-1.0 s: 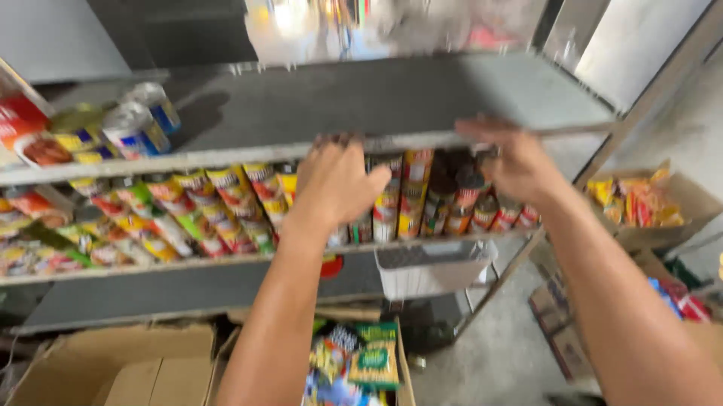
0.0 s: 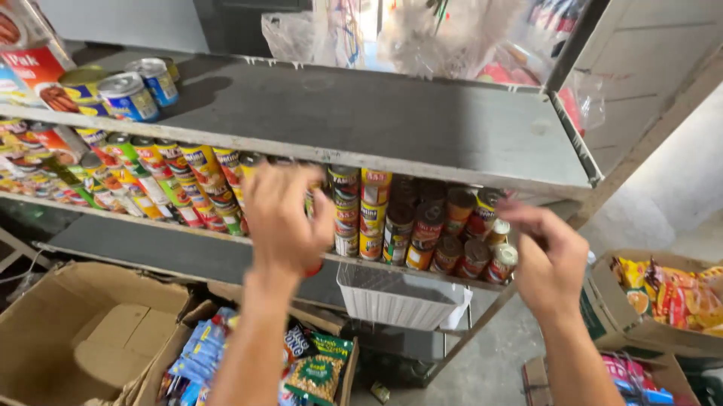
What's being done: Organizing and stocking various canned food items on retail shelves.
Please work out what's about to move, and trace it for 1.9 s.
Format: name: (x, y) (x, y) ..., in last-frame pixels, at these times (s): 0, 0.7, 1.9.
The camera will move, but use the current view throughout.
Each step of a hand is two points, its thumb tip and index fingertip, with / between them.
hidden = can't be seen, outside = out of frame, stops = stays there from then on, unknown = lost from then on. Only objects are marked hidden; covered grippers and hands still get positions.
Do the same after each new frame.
red-orange can with green logo: (459, 210) hidden (458, 269)
yellow can with blue logo and food picture: (486, 211) (498, 207) (535, 271)
left hand: (324, 198)/(323, 178) (478, 199)/(485, 173) (449, 281)/(447, 259)
right hand: (517, 236)/(499, 213) (494, 224)/(496, 193) (568, 251)/(526, 241)

